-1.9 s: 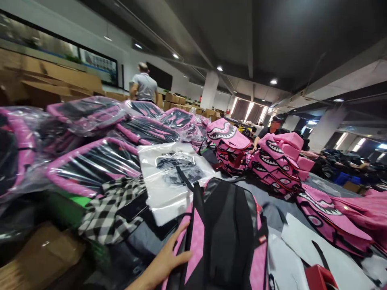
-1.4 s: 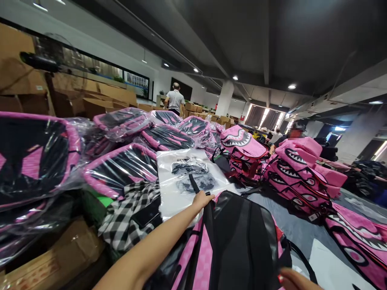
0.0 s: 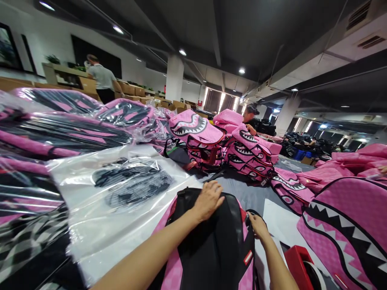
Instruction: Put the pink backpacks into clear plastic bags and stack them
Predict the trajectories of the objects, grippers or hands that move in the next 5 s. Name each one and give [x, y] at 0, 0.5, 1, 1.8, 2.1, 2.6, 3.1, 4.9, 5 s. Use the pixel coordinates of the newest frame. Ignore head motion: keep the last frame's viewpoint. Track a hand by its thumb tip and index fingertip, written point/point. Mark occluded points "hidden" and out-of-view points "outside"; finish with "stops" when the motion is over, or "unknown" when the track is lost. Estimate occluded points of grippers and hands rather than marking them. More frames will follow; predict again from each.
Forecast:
pink and black shark backpack: [212, 246] [204, 247] [198, 247] [195, 276] [200, 263] [204, 259] [201, 254] [192, 231] [194, 225]
clear plastic bag: [121, 197] [121, 197] [121, 197] [121, 197] [121, 197] [121, 197] [121, 197] [156, 171] [172, 166]
left hand: [221, 198]/[225, 190] [232, 222]/[230, 225] outside/[191, 281] [193, 225]/[197, 219] [212, 215]/[206, 202] [210, 216]/[208, 208] outside [213, 228]/[218, 219] [210, 229]/[216, 219]
right hand: [250, 206]/[250, 218] [253, 193]/[254, 200] [214, 194]/[220, 193] [221, 225]/[214, 219] [215, 205]/[215, 202] [217, 215]/[215, 202] [205, 251]/[201, 231] [192, 154]/[191, 161] [204, 148]/[203, 154]

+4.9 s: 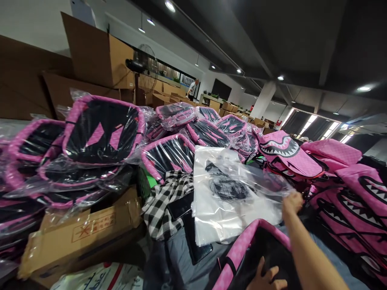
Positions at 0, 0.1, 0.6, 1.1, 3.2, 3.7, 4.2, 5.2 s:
pink and black shark backpack: [257, 266] [265, 265] outside outside outside outside outside outside
clear plastic bag: [248, 181] [265, 184] [299, 278] outside [284, 284] outside outside outside
left hand: outside outside/[301, 289] [258, 276]/outside [223, 279]/[224, 249] [230, 250]/[233, 251] unknown
right hand: [285, 181]/[280, 187] [306, 181]/[300, 187] [253, 275]/[252, 281] [240, 247]/[239, 250] outside unknown

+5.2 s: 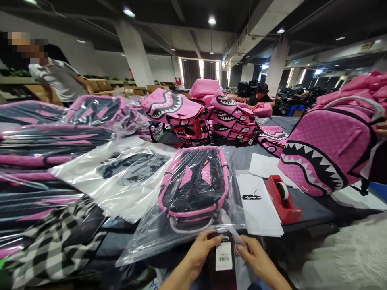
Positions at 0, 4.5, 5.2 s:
left hand: [224, 237]/[223, 231] [115, 267]/[122, 279] [169, 257]/[167, 237]
right hand: [235, 244]/[229, 246] [264, 230]/[268, 233] [256, 219]/[259, 223]

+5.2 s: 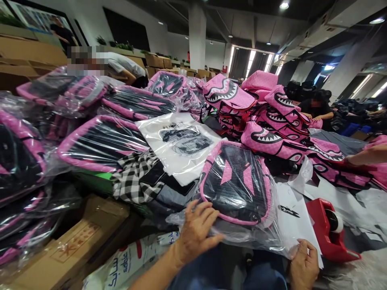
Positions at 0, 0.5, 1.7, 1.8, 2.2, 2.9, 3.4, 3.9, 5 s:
piece of clear tape: hidden hidden [349, 246] [347, 245] [345, 277] [248, 218] hidden hidden hidden
left hand: [220, 232]/[218, 213] [225, 219]/[221, 223] [228, 211]/[217, 218] [228, 211]/[217, 218] [228, 211]/[217, 218] [227, 213]/[221, 218] [227, 211]/[220, 217] [206, 206]/[204, 209] [206, 204]/[205, 205]
right hand: [303, 239]/[299, 244] [309, 242]/[303, 245] [352, 243]/[349, 250] [351, 242]/[348, 249] [356, 265]/[361, 278] [248, 226]/[251, 228] [261, 212]/[267, 220] [245, 227]/[252, 218] [350, 242]/[351, 252]

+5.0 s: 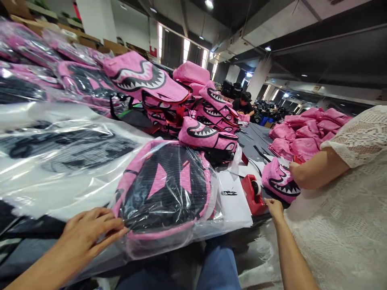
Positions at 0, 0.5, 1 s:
clear plastic bag: [166, 200] [164, 203] [174, 201]
piece of clear tape: [264, 199] [257, 219] [207, 222]
left hand: [126, 230]/[126, 231] [125, 228]/[117, 237] [132, 228]/[119, 236]
right hand: [264, 197]/[266, 203] [266, 212]/[266, 221] [187, 234]/[193, 239]

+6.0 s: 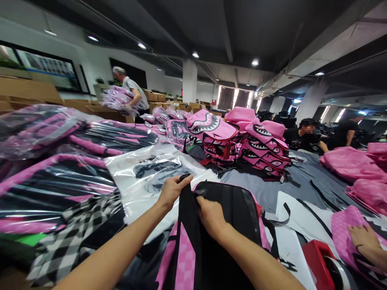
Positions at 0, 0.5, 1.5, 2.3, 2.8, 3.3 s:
pink and black shark backpack: [215, 238] [218, 247] [225, 231] [218, 234] [213, 228] [214, 251]
left hand: [195, 175]/[186, 186] [216, 186]/[208, 188] [257, 198]/[260, 197] [235, 255]/[233, 259] [212, 204]/[206, 190] [209, 210]/[213, 199]
right hand: [195, 213]/[191, 211] [244, 249]/[242, 245] [287, 231]/[279, 241] [260, 183]/[261, 187] [232, 189]/[234, 185] [237, 213]/[235, 201]

